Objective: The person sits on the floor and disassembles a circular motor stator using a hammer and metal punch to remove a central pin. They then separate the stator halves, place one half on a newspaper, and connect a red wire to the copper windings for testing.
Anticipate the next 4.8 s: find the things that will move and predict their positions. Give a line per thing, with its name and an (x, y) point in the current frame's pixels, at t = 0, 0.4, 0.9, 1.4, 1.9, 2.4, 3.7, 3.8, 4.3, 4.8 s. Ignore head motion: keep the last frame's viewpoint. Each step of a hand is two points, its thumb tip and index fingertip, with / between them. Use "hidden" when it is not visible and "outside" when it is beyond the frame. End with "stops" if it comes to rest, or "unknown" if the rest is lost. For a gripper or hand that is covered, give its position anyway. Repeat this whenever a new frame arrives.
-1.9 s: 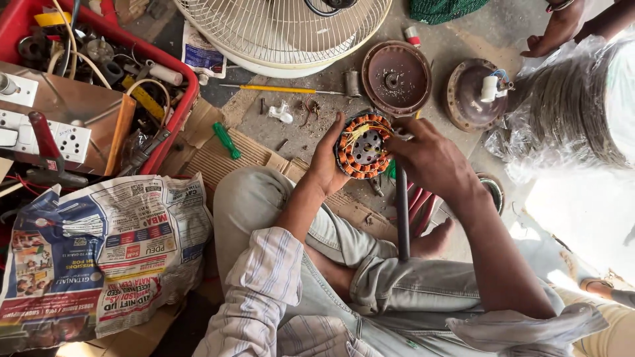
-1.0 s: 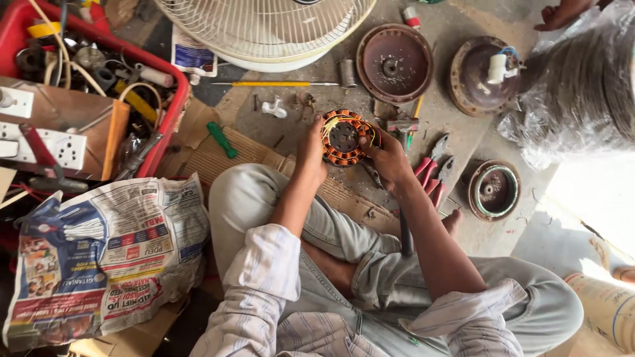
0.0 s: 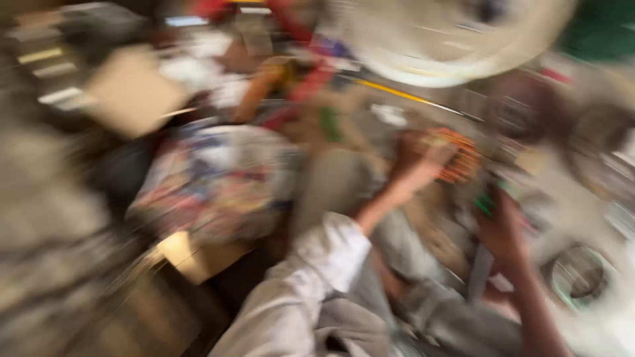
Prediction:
round motor stator with copper windings: (451, 156) (454, 170) stops
crumpled newspaper sheet: (218, 183) (218, 183) (248, 225) (246, 273) stops
red test wire with leads: hidden hidden (249, 158) (287, 172) (296, 169) (272, 164) (342, 344) outside (334, 280) (337, 282)
left hand: (452, 144)/(449, 137) (255, 127)/(246, 112) (243, 203)/(242, 194) (274, 165)/(265, 161) (273, 180)/(261, 176) (241, 155)/(216, 178) outside/(447, 347) (438, 345)/(428, 313) (209, 174)/(191, 164) (218, 159)/(206, 152)
right hand: (478, 210)/(488, 181) (481, 237)/(490, 213) (488, 241)/(496, 228) (499, 249)/(503, 234) (491, 320)/(491, 301) (489, 341)/(486, 319) (522, 302)/(519, 282) (545, 297)/(526, 272) (553, 264)/(546, 272) (548, 271)/(545, 275)

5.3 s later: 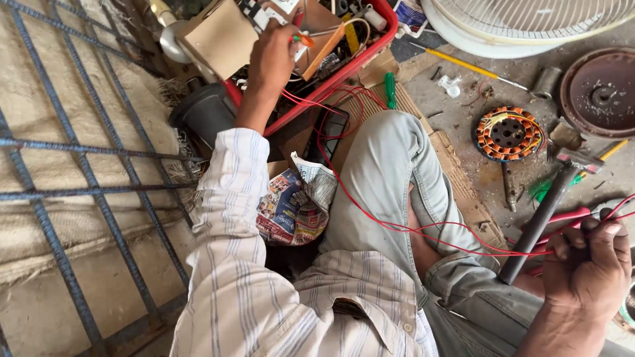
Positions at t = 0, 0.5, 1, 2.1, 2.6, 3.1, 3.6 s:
red test wire with leads: (379, 220) (384, 221) (390, 241) (442, 238) (430, 232) stops
left hand: (300, 45)/(296, 32) (281, 41)/(282, 38) (333, 61)/(333, 52) (533, 153)/(541, 144) (527, 163)/(537, 159) (527, 159)/(543, 155) (528, 158)/(542, 155)
right hand: (611, 230)/(606, 234) (629, 232)/(620, 234) (583, 244)/(585, 252) (598, 238)/(597, 237) (588, 232)/(590, 235) (596, 225)/(595, 227) (584, 231)/(583, 233)

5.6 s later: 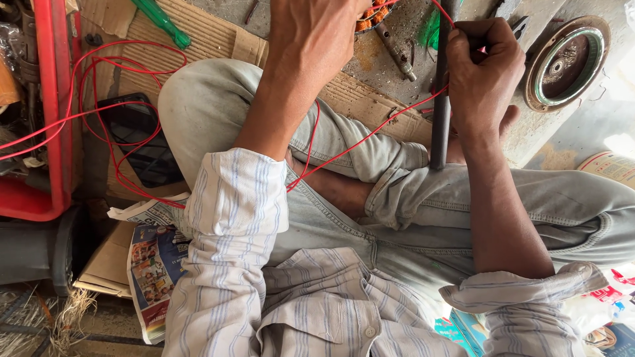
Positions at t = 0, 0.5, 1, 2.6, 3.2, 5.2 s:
right hand: (461, 36)/(459, 34) (463, 37)/(459, 37) (464, 36)/(460, 36) (462, 47)/(462, 46) (463, 41)/(463, 41) (396, 77)/(397, 62)

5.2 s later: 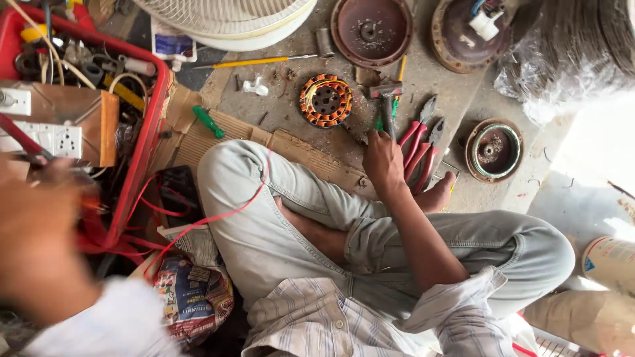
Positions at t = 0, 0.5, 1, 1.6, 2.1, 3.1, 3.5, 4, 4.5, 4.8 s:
metal motor shaft pin: (355, 135) (360, 150) (358, 126) (350, 113) (351, 111) (361, 104) (261, 65) (324, 91) (412, 74) (424, 76)
right hand: (370, 147)/(369, 137) (354, 157)/(365, 154) (360, 147)/(368, 142) (361, 141)/(368, 135) (361, 135)/(369, 134) (358, 136)/(366, 131) (384, 145)/(388, 142) (373, 126)/(382, 103) (428, 90)/(432, 85) (442, 72)/(444, 64)

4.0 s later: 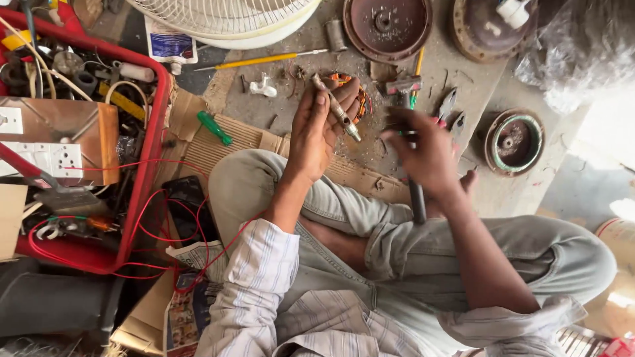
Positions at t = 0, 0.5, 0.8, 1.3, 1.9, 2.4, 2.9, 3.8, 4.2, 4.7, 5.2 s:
metal motor shaft pin: (336, 107) (432, 84) (440, 80) (446, 82) (451, 81) (453, 83) (445, 91) (470, 65) (424, 135) (410, 146) (395, 142)
left hand: (320, 96)/(334, 81) (324, 98)/(326, 81) (317, 92)/(314, 70) (306, 91)/(310, 70) (304, 90)/(305, 68) (291, 89)/(294, 66) (288, 89)/(291, 71) (313, 96)/(297, 69) (362, 135)/(354, 94) (381, 160)/(378, 123) (361, 133)/(364, 128)
right hand: (386, 136)/(395, 110) (447, 96)/(451, 90) (458, 70)/(460, 62) (467, 76)/(468, 62) (469, 73)/(493, 53) (460, 79)/(482, 64) (458, 87)/(475, 69) (482, 74)/(516, 63) (441, 142)/(480, 118) (422, 156)/(450, 137) (416, 154)/(427, 147)

